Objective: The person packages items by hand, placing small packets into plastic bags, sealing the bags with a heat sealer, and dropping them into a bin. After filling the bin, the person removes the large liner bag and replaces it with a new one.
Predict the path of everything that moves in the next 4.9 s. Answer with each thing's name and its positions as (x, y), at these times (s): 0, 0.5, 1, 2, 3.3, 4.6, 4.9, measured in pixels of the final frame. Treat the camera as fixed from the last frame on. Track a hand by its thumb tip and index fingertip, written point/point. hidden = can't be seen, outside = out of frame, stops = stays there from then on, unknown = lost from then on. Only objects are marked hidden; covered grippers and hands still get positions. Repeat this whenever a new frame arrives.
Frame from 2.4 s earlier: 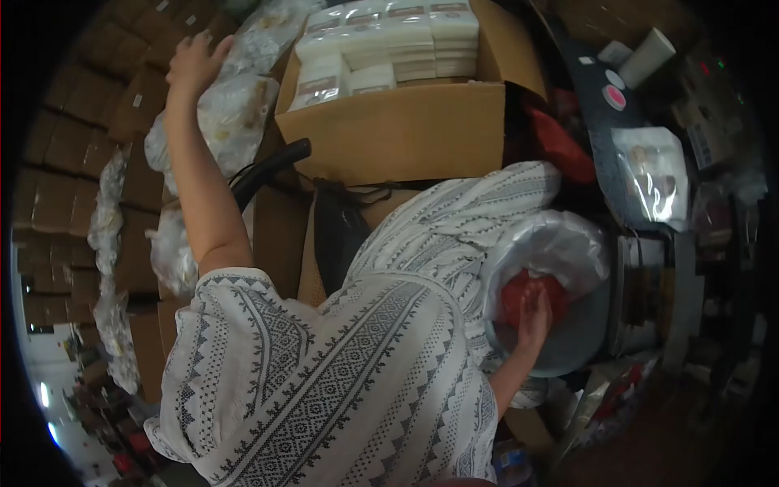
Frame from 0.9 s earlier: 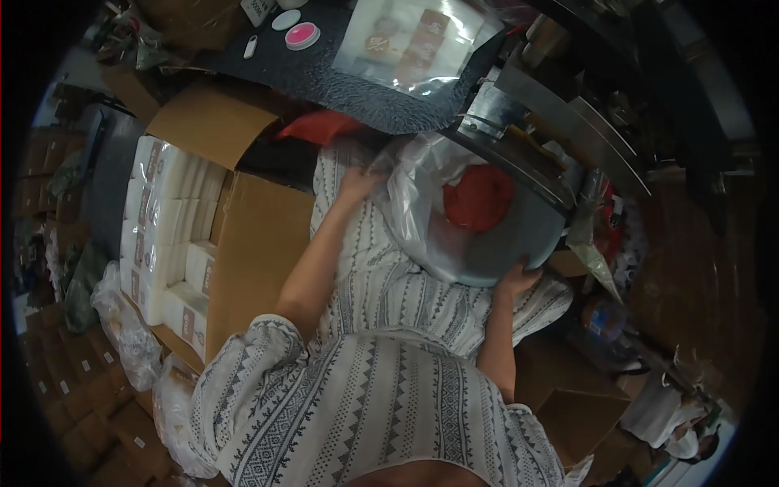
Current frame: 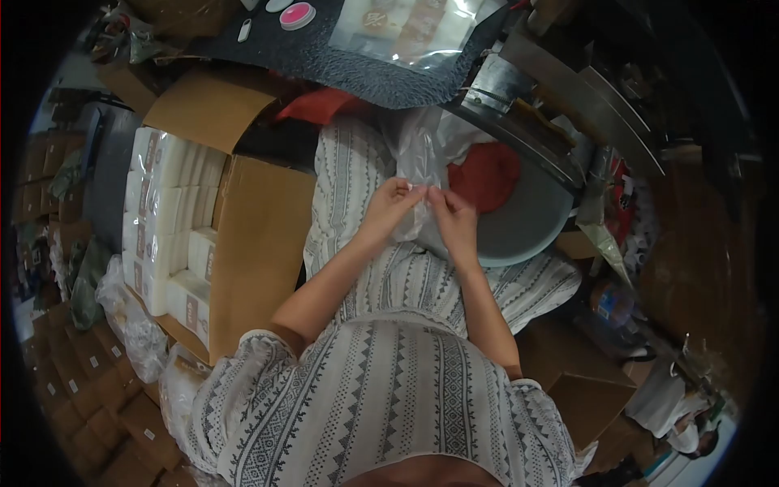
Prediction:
clear plastic liner bag: (422, 164) (417, 171) (403, 163) (451, 192) (473, 188) (464, 190) (472, 190)
left hand: (417, 184)/(419, 187) (421, 202)/(431, 207) (416, 199)/(430, 205) (367, 161)/(379, 157) (383, 149)/(389, 145) (434, 89)/(427, 80) (419, 92)/(413, 82)
right hand: (432, 191)/(430, 193) (439, 204)/(437, 212) (431, 203)/(430, 207) (462, 206)/(467, 190) (564, 222)/(564, 219) (506, 160)/(516, 147) (456, 205)/(456, 188)

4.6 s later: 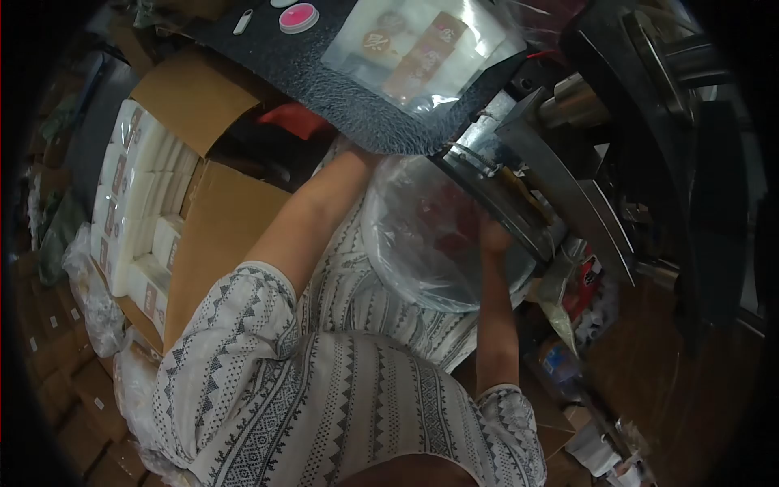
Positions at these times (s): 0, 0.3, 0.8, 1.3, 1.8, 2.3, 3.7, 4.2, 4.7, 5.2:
clear plastic liner bag: (432, 229) (440, 230) (449, 240) (450, 250) stops
stack of printed pouches: (414, 51) (414, 51) (433, 41) (414, 63) (473, 129) stops
clear pouch with yellow label: hidden hidden hidden hidden (397, 114) (411, 154) (495, 287) (495, 277) (495, 277) hidden
clear pouch with yellow label: hidden hidden hidden hidden hidden hidden hidden (390, 92) (407, 162) (452, 249)
white plastic spout: hidden hidden hidden hidden hidden hidden hidden hidden (504, 245) (509, 261)
left hand: (424, 123)/(419, 112) (407, 124)/(403, 111) (439, 6)/outside (422, 73)/(418, 31) (379, 160)/(402, 127) (373, 168)/(386, 159) (507, 209)/(500, 213) (410, 165)/(417, 127) (394, 195)/(393, 187) (440, 251)/(440, 241)
right hand: (481, 205)/(495, 193) (422, 240)/(425, 222) (426, 289)/(433, 270) (596, 325)/(602, 319) (582, 300)/(592, 297) (574, 295)/(580, 289) (562, 289)/(579, 275) (577, 284)/(586, 272) (499, 259)/(517, 236) (506, 270)/(517, 244)

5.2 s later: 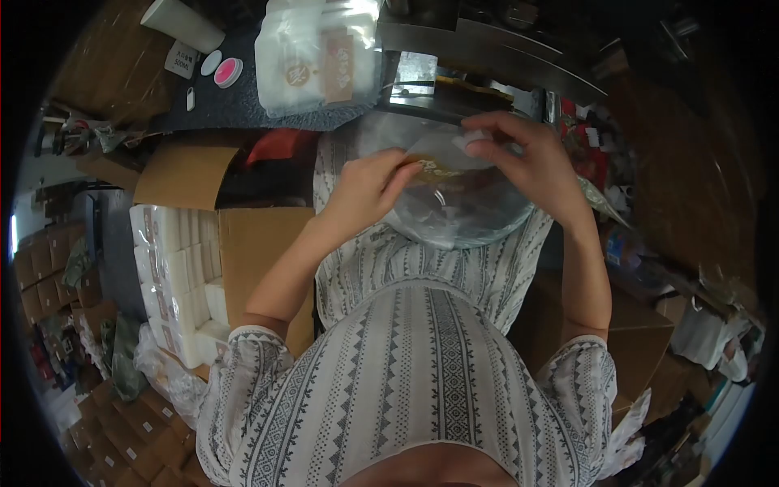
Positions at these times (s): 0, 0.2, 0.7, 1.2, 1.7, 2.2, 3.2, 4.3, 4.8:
clear pouch with yellow label: (432, 167) (457, 167) (460, 152) hidden hidden hidden hidden hidden hidden
clear pouch with yellow label: hidden hidden (320, 82) (389, 146) (460, 164) (460, 153) hidden hidden hidden
clear pouch with yellow label: hidden hidden hidden hidden hidden (325, 110) (460, 160) hidden hidden
clear pouch with yellow label: hidden hidden hidden hidden hidden hidden hidden (456, 177) (407, 187)
white plastic spout: (472, 141) (477, 90) hidden hidden hidden hidden hidden hidden hidden
left hand: (414, 170)/(410, 162) (442, 133)/(435, 144) (347, 106)/(337, 81) (370, 160)/(375, 149) (455, 123)/(455, 132) (329, 134)/(326, 124) (461, 114)/(461, 124) (458, 148)/(454, 155) (408, 167)/(405, 170)
right hand: (473, 150)/(471, 124) (522, 131)/(525, 109) (584, 144)/(584, 131) (460, 150)/(456, 123) (577, 118)/(585, 104) (570, 145)/(573, 135) (592, 132)/(603, 121) (513, 131)/(513, 104) (503, 205)/(504, 192)

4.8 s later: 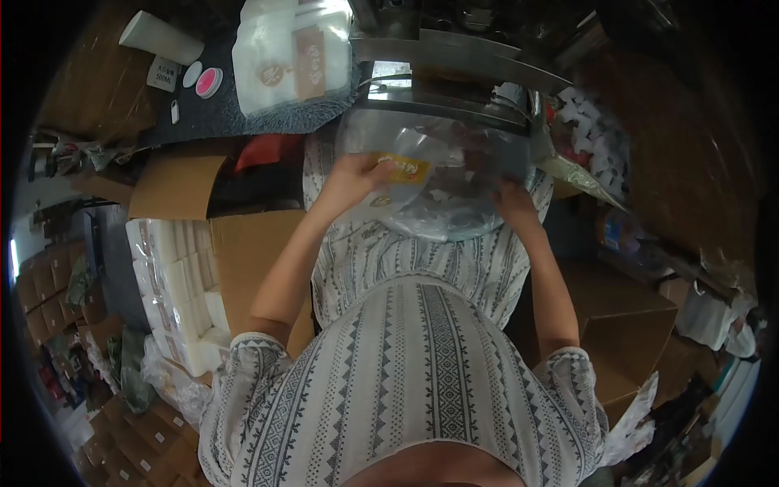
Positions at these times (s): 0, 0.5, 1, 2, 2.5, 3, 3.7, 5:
clear pouch with yellow label: (392, 183) (376, 224) (388, 203) (436, 148) (427, 145) hidden hidden hidden
left hand: (391, 162)/(390, 166) (362, 216)/(365, 221) (381, 193)/(379, 193) (434, 106)/(436, 116) (339, 55)/(354, 59) outside outside (334, 154)/(335, 142)
right hand: (495, 194)/(496, 181) (438, 167)/(440, 159) (455, 185)/(452, 176) (546, 129)/(552, 109) (563, 123)/(570, 102) (565, 124)/(576, 110) (564, 130)/(575, 119) (450, 138)/(447, 111)

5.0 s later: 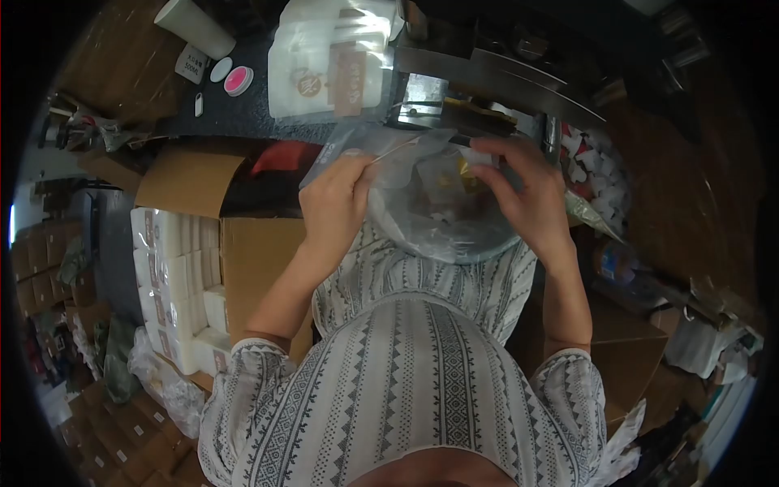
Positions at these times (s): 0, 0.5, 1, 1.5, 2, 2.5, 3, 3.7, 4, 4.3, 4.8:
clear pouch with yellow label: (383, 152) (463, 186) (462, 171) (462, 171) hidden hidden hidden hidden hidden hidden hidden
clear pouch with yellow label: hidden hidden (333, 90) (402, 155) (465, 174) (465, 167) hidden hidden hidden hidden hidden
clear pouch with yellow label: hidden hidden hidden hidden hidden (324, 124) (386, 160) (463, 193) (465, 175) (467, 158) (467, 158)
clear pouch with yellow label: hidden hidden hidden hidden hidden hidden hidden hidden hidden (334, 102) (381, 153)
white plastic spout: (478, 156) (484, 113) hidden hidden hidden hidden hidden hidden hidden hidden hidden
white plastic spout: hidden hidden hidden hidden hidden hidden (450, 160) (496, 159) hidden hidden hidden
left hand: (368, 170)/(370, 159) (456, 164)/(451, 163) (368, 137)/(356, 102) (392, 171)/(392, 163) (468, 125)/(470, 139) (344, 144)/(339, 131) (406, 175)/(407, 168) (462, 181)/(458, 177) (469, 121)/(469, 131) (370, 109)/(352, 87) (382, 158)/(382, 152)
right hand: (480, 169)/(480, 144) (538, 150)/(540, 130) (574, 169)/(579, 163) (488, 172)/(487, 146) (568, 155)/(567, 137) (556, 156)/(555, 145) (471, 167)/(458, 149) (513, 164)/(505, 142) (555, 161)/(559, 142) (572, 164)/(573, 150) (476, 164)/(469, 140)

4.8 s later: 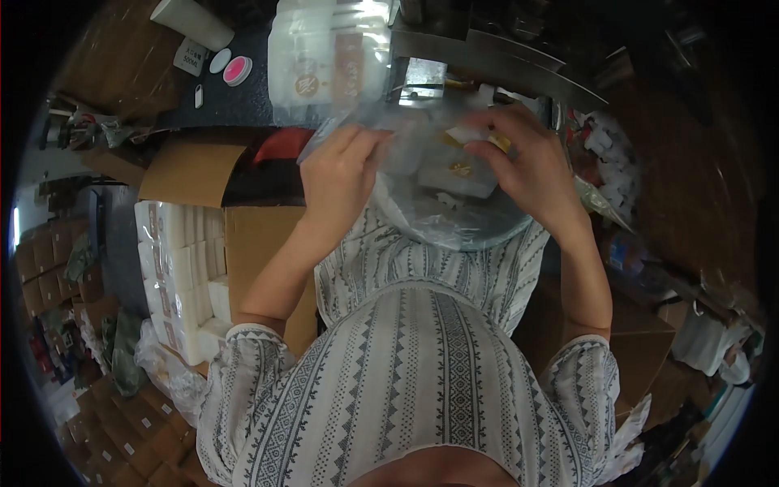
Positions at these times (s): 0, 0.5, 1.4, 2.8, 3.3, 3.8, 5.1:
clear pouch with yellow label: (377, 134) (469, 159) (468, 171) hidden hidden hidden hidden
clear pouch with yellow label: hidden hidden (358, 124) (467, 161) hidden hidden hidden
clear pouch with yellow label: hidden hidden hidden (345, 117) (458, 176) (443, 147) hidden
white plastic spout: hidden hidden hidden (579, 132) (497, 130) hidden hidden
left hand: (381, 141)/(381, 134) (475, 118)/(475, 125) (348, 140)/(347, 134) (345, 136)/(344, 130) (454, 174)/(450, 171) (365, 71)/(365, 70) (366, 156)/(364, 145)
right hand: (479, 145)/(470, 121) (572, 148)/(578, 129) (541, 154)/(539, 140) (582, 150)/(582, 136) (515, 141)/(512, 120) (564, 159)/(588, 145) (497, 174)/(512, 158)

